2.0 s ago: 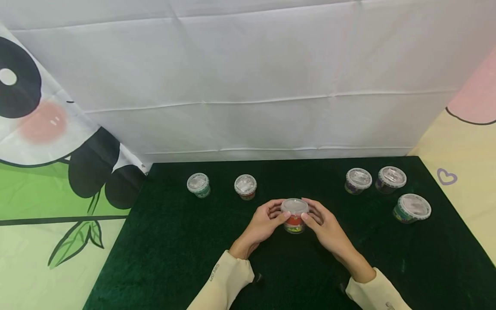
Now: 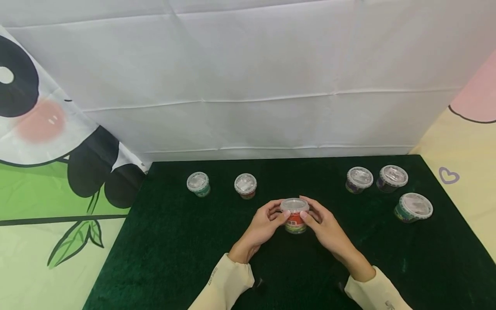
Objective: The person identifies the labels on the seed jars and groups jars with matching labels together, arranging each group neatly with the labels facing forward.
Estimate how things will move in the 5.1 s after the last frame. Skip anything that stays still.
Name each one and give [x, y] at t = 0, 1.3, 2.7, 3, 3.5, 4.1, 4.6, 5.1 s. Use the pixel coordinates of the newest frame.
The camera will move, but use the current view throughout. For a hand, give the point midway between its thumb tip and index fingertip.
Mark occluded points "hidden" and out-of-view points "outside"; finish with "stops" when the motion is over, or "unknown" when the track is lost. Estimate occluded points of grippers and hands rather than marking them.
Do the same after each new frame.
seed jar with red label: [295, 215] [290, 214] [282, 205] [280, 196] [279, 192] [273, 187] stops
left hand: [280, 205] [277, 205] [268, 197] [265, 191] [264, 190] [259, 188] stops
right hand: [293, 203] [290, 202] [281, 195] [278, 188] [277, 185] [272, 182] stops

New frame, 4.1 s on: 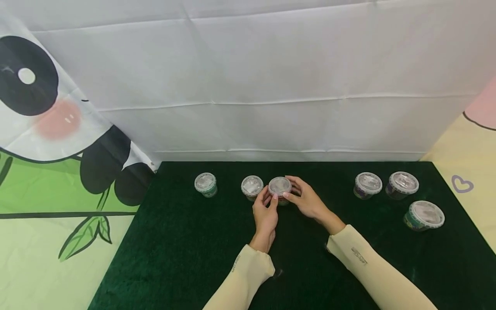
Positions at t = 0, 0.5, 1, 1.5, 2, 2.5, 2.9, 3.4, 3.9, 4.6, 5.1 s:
left hand: [265, 190] [262, 189] [262, 191] [261, 196] [269, 205] [292, 205] [308, 201] [328, 195] [342, 188] [345, 184] [348, 182]
right hand: [278, 184] [275, 184] [275, 185] [280, 185] [306, 189] [339, 202] [360, 208] [376, 202] [374, 195] [372, 187] [369, 185]

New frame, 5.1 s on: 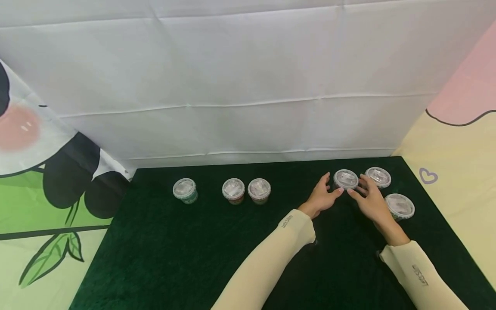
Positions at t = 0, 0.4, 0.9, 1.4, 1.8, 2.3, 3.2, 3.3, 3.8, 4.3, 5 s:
seed jar with purple label: [346, 182] [345, 182] [347, 183] [335, 193] [322, 200] [307, 209] [291, 217] [291, 217] [289, 218] [287, 217] [285, 220]
left hand: [328, 180] [331, 181] [331, 183] [319, 189] [308, 194] [296, 202] [280, 208] [280, 208] [276, 207] [274, 206] [272, 208]
right hand: [347, 181] [345, 181] [345, 181] [334, 187] [322, 194] [309, 202] [290, 207] [289, 207] [288, 207] stops

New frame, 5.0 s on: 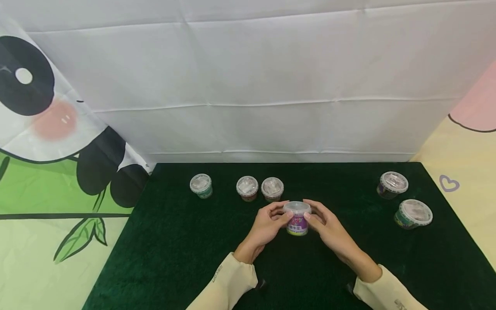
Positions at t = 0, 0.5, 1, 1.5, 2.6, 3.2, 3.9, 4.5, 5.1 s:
seed jar with purple label: [297, 218] [296, 219] [289, 221] [273, 225] [238, 242] stops
left hand: [284, 207] [283, 207] [276, 208] [260, 215] [227, 239] [229, 242] [235, 220] [286, 222] [330, 231]
right hand: [297, 206] [295, 206] [290, 207] [273, 214] [236, 237] [236, 242] [265, 225] [321, 213] [358, 214]

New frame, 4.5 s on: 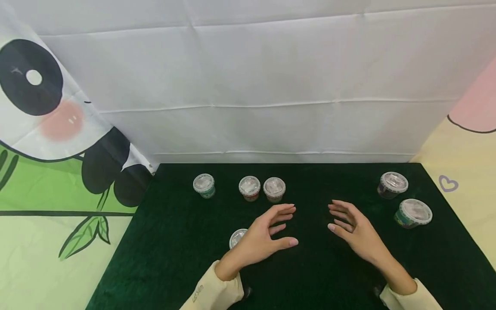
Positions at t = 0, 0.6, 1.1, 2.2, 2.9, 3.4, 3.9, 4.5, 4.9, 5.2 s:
seed jar with teal label: [413, 214] [413, 214] [413, 214] [413, 214] [413, 214] [412, 213] [399, 214] [370, 220] [357, 222] [345, 219]
left hand: [289, 220] [332, 229] [347, 224] [379, 216] [393, 214] [397, 218] [380, 215] [353, 212] [343, 214] [332, 212]
right hand: [322, 211] [359, 212] [391, 212] [428, 211] [413, 209] [408, 211] [395, 212] [367, 215] [355, 215] [344, 212]

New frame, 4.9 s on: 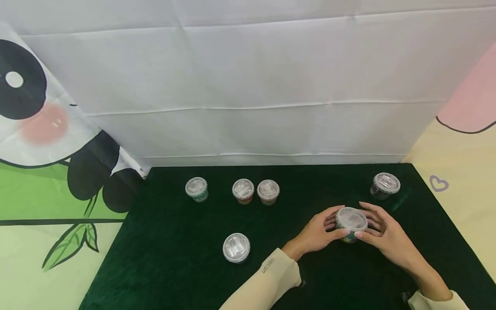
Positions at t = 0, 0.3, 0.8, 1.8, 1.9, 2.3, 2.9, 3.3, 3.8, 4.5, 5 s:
seed jar with teal label: [351, 224] [339, 221] [324, 223] [309, 222] [309, 223] [307, 223] [302, 221] [302, 222] [302, 222] [296, 221] [273, 214]
left hand: [337, 216] [327, 214] [312, 213] [297, 212] [297, 213] [294, 212] [289, 210] [289, 210] [288, 211] [283, 212] [261, 206]
right hand: [349, 216] [338, 214] [324, 213] [307, 212] [306, 212] [304, 210] [301, 208] [299, 209] [299, 209] [295, 208] [272, 204]

